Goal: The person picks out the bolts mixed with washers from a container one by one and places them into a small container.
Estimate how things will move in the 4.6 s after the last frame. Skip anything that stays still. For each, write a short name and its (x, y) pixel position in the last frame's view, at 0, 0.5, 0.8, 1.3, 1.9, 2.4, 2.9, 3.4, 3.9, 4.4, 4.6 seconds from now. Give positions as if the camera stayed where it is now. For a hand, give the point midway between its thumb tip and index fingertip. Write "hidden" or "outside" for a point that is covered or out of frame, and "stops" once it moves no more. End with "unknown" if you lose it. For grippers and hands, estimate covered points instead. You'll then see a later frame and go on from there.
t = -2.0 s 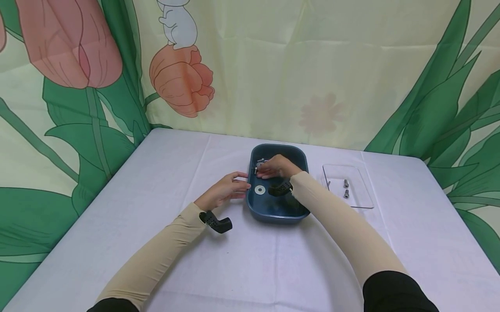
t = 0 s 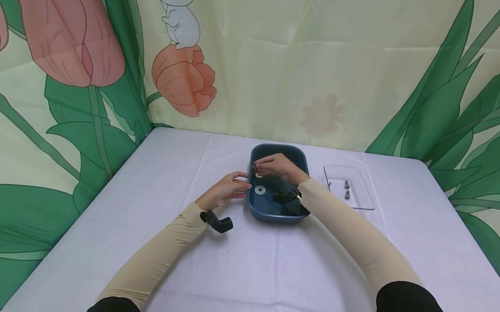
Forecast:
short silver bolt: (255, 169) (255, 166) (260, 162) (281, 158) (310, 156) (333, 157) (350, 164) (358, 167) (364, 174) (368, 178) (338, 193)
right hand: (259, 165) (260, 163) (265, 158) (285, 155) (313, 154) (335, 156) (353, 162) (363, 167) (368, 173) stops

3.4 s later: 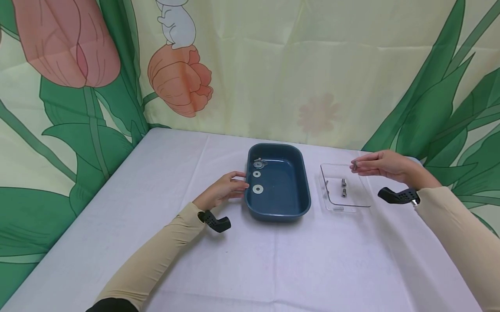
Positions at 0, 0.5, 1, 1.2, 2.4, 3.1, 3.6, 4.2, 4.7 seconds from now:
short silver bolt: (353, 166) (359, 172) (362, 176) (333, 191) (333, 191) (333, 191) hidden hidden hidden
right hand: (359, 166) (363, 171) (366, 174) (366, 174) (351, 162) (308, 152) (287, 155) (272, 156) (265, 158)

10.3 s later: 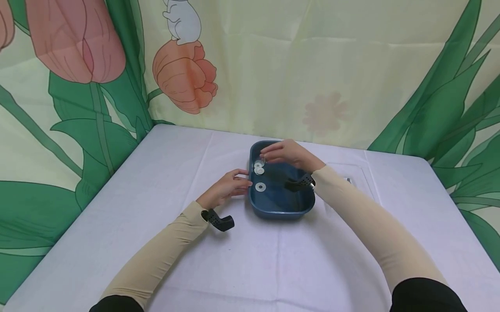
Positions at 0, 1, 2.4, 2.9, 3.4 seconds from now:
small silver bolt: (263, 157) (308, 147) (361, 163) (355, 167) (351, 170)
right hand: (266, 155) (312, 146) (364, 160) (358, 164) (353, 167)

